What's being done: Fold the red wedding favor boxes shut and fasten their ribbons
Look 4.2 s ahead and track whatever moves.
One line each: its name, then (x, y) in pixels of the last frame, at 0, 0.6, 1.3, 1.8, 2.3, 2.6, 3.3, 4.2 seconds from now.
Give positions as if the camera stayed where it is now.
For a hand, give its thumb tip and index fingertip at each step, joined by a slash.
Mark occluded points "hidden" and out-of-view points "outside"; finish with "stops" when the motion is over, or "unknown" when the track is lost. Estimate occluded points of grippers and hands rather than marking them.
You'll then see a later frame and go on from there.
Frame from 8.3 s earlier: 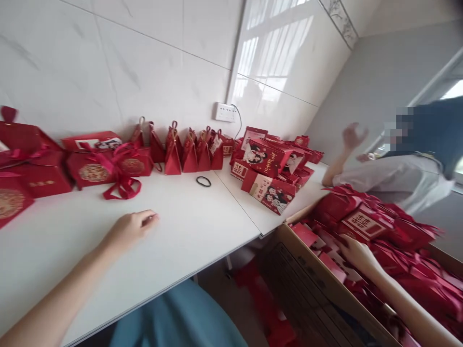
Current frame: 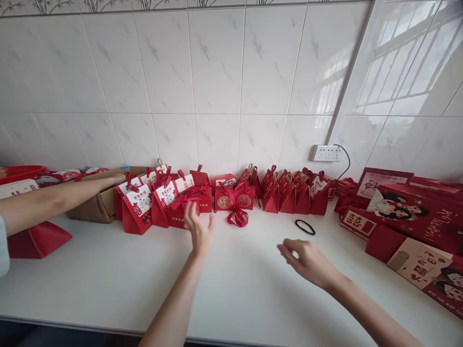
red favor box with satin ribbon bow: (182, 212) (189, 209) (266, 219) stops
left hand: (210, 213)/(197, 201) (191, 217)/(172, 206) (257, 235)/(249, 204) (245, 212)/(248, 208) (257, 220)/(249, 220) (256, 218)/(252, 224) (254, 218)/(250, 228) (254, 219)/(250, 229)
right hand: (279, 245)/(294, 261) (257, 243)/(265, 259) (292, 213)/(274, 213) (273, 224)/(275, 220) (277, 220)/(281, 232) (280, 218)/(283, 228) stops

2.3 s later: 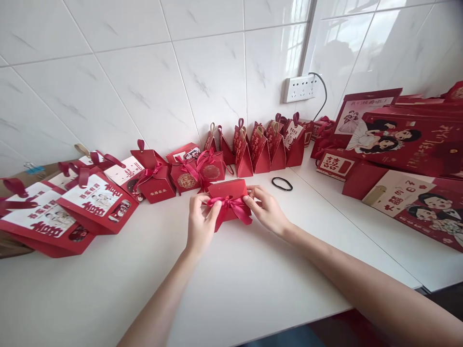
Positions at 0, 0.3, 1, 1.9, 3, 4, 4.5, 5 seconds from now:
red favor box with satin ribbon bow: (229, 201) (231, 201) (230, 199) (230, 201) (230, 201) (234, 207) (238, 211) (233, 207)
left hand: (219, 200)/(211, 202) (217, 199)/(215, 207) (215, 200)/(214, 211) (215, 201)/(213, 214) (214, 200)/(213, 212) (221, 203)/(217, 214) (227, 207)/(220, 217) (218, 204)/(215, 217)

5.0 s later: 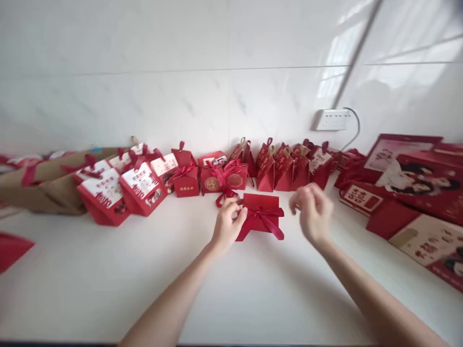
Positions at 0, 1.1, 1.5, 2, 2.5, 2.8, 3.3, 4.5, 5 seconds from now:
red favor box with satin ribbon bow: (259, 214) (260, 211) (259, 210) (258, 211) (257, 211) (258, 211) (258, 210) (268, 212) (267, 219)
left hand: (244, 209)/(239, 219) (245, 207)/(241, 218) (242, 206)/(240, 216) (244, 206)/(240, 215) (265, 226)/(257, 233) (263, 225)/(254, 232) (262, 226)/(254, 232) (277, 243)/(263, 247) unknown
right hand: (284, 200)/(279, 208) (280, 204)/(283, 217) (280, 202)/(281, 215) (263, 232)/(271, 191) (261, 233)/(270, 193) (261, 231)/(271, 193) (261, 231)/(272, 193) (263, 238)/(296, 195) (263, 250)/(299, 199)

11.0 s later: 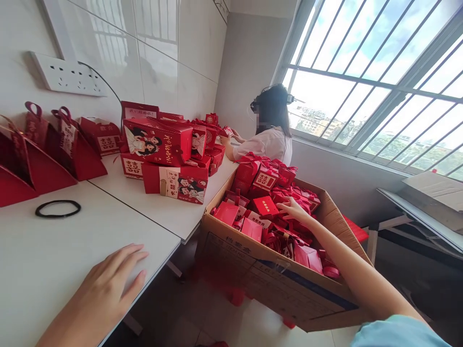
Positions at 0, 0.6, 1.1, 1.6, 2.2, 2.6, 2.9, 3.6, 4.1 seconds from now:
red favor box with satin ribbon bow: (266, 206) (262, 204) (260, 207) (261, 204) (259, 206) (264, 193) (154, 268) hidden hidden
left hand: (140, 271)/(145, 256) (142, 271)/(146, 256) (143, 269)/(148, 256) (142, 270)/(148, 257) (141, 271)/(148, 258) (139, 271)/(148, 258) (132, 310)/(114, 239) unknown
right hand: (276, 203)/(277, 200) (266, 203)/(263, 211) (259, 203)/(257, 207) (268, 201)/(268, 202) (262, 202)/(261, 198) (264, 200)/(267, 171) (177, 280)/(105, 231) unknown

